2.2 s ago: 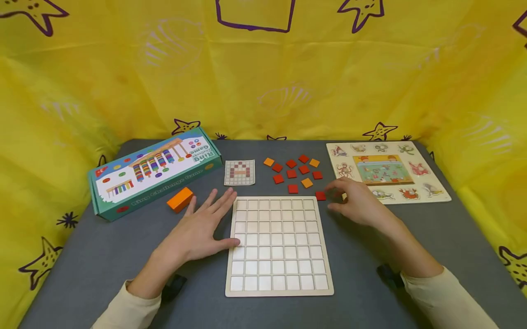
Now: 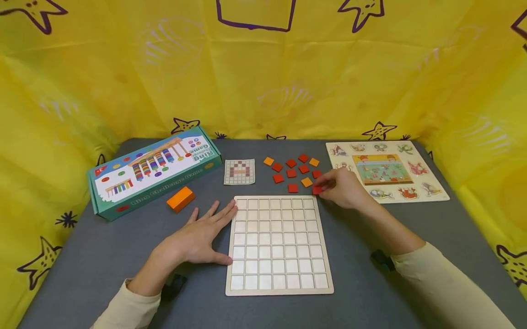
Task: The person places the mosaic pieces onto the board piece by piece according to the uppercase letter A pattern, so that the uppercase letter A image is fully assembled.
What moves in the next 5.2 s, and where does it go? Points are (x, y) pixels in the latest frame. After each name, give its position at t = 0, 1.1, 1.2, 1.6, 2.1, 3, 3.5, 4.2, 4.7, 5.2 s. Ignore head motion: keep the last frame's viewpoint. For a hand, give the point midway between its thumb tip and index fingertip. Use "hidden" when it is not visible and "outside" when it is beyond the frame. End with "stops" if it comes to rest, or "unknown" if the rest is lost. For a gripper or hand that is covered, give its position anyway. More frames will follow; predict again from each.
red square mosaic tile: (317, 190) (280, 200) (279, 201) (275, 203) stops
right hand: (315, 191) (277, 203) (276, 203) (273, 206) (273, 206) (284, 185) (289, 174) (289, 174) (290, 174) (295, 177)

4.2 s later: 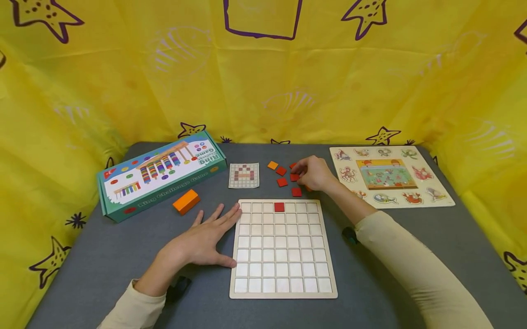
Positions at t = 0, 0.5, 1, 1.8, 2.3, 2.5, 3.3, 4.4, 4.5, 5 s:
red square mosaic tile: (294, 177) (296, 178) (301, 180) (300, 194) (294, 210) (293, 214) (291, 217) stops
right hand: (293, 178) (294, 178) (298, 181) (297, 197) (293, 212) (292, 216) (291, 220) (296, 195) stops

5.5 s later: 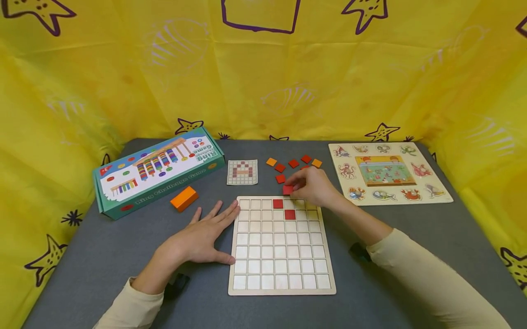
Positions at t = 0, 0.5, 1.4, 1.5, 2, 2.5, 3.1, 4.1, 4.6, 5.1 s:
red square mosaic tile: (288, 190) (278, 200) (267, 214) stops
right hand: (286, 192) (276, 203) (265, 217) (265, 218) (266, 216) (270, 203) (278, 183) (278, 181) (278, 181) (285, 184)

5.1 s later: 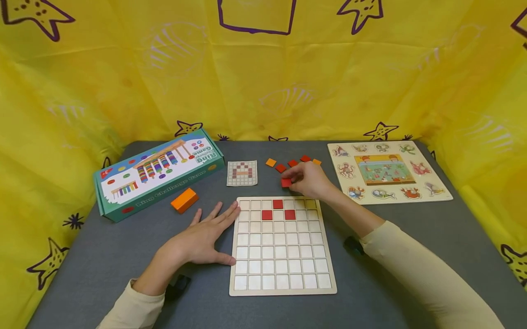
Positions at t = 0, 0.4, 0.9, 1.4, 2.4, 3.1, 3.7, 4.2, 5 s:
red square mosaic tile: (286, 183) (290, 192) (297, 206) (302, 220) (303, 225) stops
right hand: (284, 184) (290, 194) (295, 208) (302, 221) (303, 228) (311, 191) (317, 176) stops

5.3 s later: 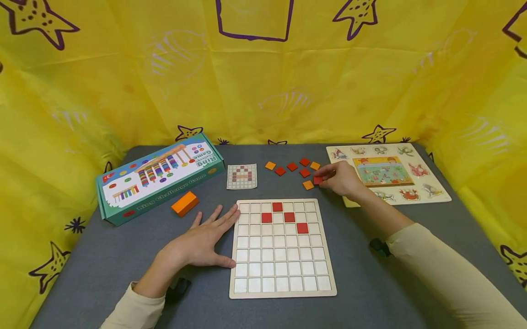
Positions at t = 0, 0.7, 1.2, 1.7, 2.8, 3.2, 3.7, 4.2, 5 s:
red square mosaic tile: (318, 180) (305, 193) (288, 207) (272, 218) (257, 228) stops
right hand: (316, 182) (302, 195) (285, 210) (269, 222) (255, 231) (256, 231) (259, 224) (264, 226) (273, 211)

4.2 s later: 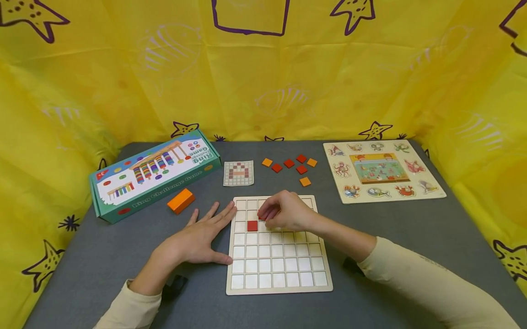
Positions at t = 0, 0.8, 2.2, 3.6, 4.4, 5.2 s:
red square mosaic tile: (301, 169) (301, 169) (301, 168) (305, 171) (304, 189) (303, 224)
right hand: (260, 223) (270, 208) (299, 170) (304, 172) (303, 191) (302, 227)

